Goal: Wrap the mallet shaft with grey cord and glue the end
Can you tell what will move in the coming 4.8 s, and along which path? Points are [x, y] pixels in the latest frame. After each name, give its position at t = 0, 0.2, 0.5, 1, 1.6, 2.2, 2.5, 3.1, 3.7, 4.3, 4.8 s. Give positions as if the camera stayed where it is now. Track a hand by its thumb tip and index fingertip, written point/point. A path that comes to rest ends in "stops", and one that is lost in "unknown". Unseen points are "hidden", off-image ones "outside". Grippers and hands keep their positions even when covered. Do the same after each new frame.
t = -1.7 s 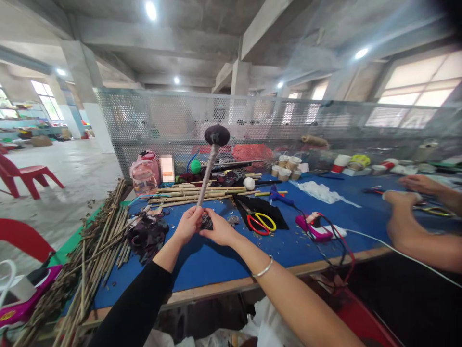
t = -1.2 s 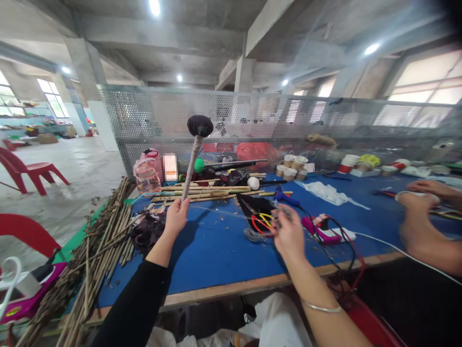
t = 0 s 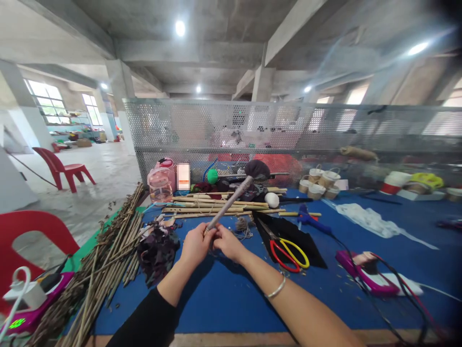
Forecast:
black-headed mallet: [232, 200] [232, 201] [227, 193] [246, 192] [230, 183] [223, 197] [231, 199] [226, 203] [232, 197] [230, 198] [225, 200]
left hand: [213, 229]/[212, 233] [213, 227]/[214, 231] [200, 219]/[211, 220] [225, 232]/[221, 243] [229, 240]/[229, 240] [230, 245]/[231, 242] [232, 247]/[230, 243] [234, 248]/[233, 245] [234, 250]/[227, 245] [234, 249]/[229, 248] [233, 246]/[231, 245]
right hand: [214, 244]/[205, 227] [214, 232]/[214, 231] [213, 235]/[210, 235] [224, 227]/[222, 226] [221, 233]/[220, 230] stops

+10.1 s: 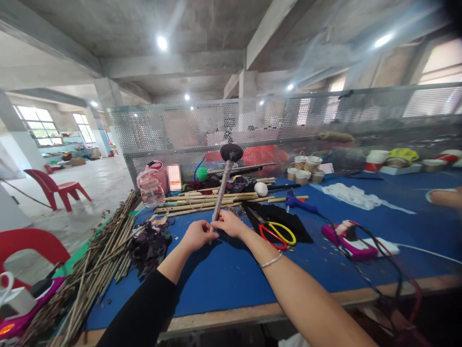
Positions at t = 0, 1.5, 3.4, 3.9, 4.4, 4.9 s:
black-headed mallet: [222, 190] [210, 197] [193, 174] [222, 193] [216, 179] [216, 187]
bundle of grey cord: hidden hidden [231, 221] [241, 216] stops
left hand: [219, 235]/[213, 234] [219, 239]/[215, 241] [187, 210]/[188, 215] [206, 221]/[209, 223] [212, 216]/[208, 219] [213, 217]/[211, 222]
right hand: [211, 226]/[213, 222] [208, 229]/[209, 225] [230, 211]/[226, 195] [205, 215]/[207, 222] [207, 217]/[208, 215] [210, 215]/[207, 215]

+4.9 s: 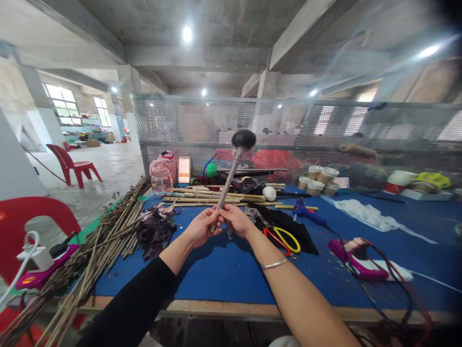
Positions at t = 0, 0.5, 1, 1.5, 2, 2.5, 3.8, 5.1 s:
black-headed mallet: [227, 183] [235, 185] [225, 184] [227, 182] [221, 182] [219, 192] [215, 199] [216, 202]
left hand: [220, 212]/[217, 216] [223, 225]/[218, 220] [226, 227]/[223, 227] [223, 229]/[220, 223] [223, 229]/[217, 226] [224, 231]/[213, 232] [227, 231]/[216, 233] [226, 231]/[220, 232]
right hand: [218, 210]/[214, 210] [216, 216]/[218, 216] [216, 219]/[218, 217] [214, 219]/[216, 216] [214, 217]/[215, 214] [211, 219]/[215, 220] [212, 218]/[218, 222] [212, 221]/[217, 223]

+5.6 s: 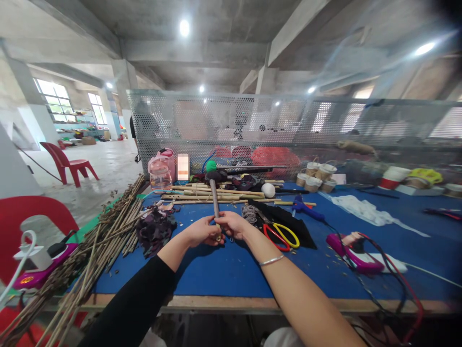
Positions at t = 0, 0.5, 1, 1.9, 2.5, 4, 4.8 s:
left hand: [227, 233]/[225, 221] [226, 231]/[211, 213] [227, 232]/[213, 207] [224, 233]/[209, 209] [227, 227]/[214, 209] [226, 229]/[224, 220] [223, 225]/[224, 221]

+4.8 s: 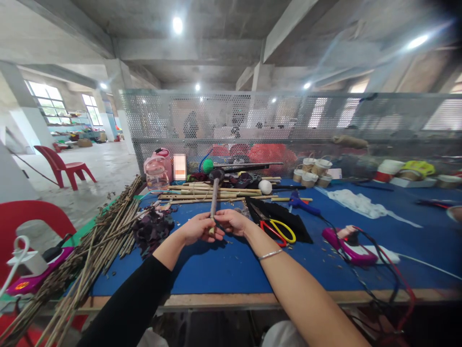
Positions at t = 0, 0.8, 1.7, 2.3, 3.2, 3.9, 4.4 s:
bundle of grey cord: [244, 212] [244, 212] hidden hidden hidden hidden [230, 224]
left hand: [219, 224]/[221, 219] [223, 228]/[222, 217] [220, 225]/[210, 207] [221, 222]/[206, 206] [220, 223]/[205, 206] [217, 229]/[221, 220] [211, 216]/[207, 221]
right hand: [213, 218]/[214, 219] [210, 216]/[216, 221] [210, 214]/[216, 219] [212, 217]/[216, 218] [211, 217]/[214, 219] [207, 217]/[212, 224] [235, 210]/[236, 204]

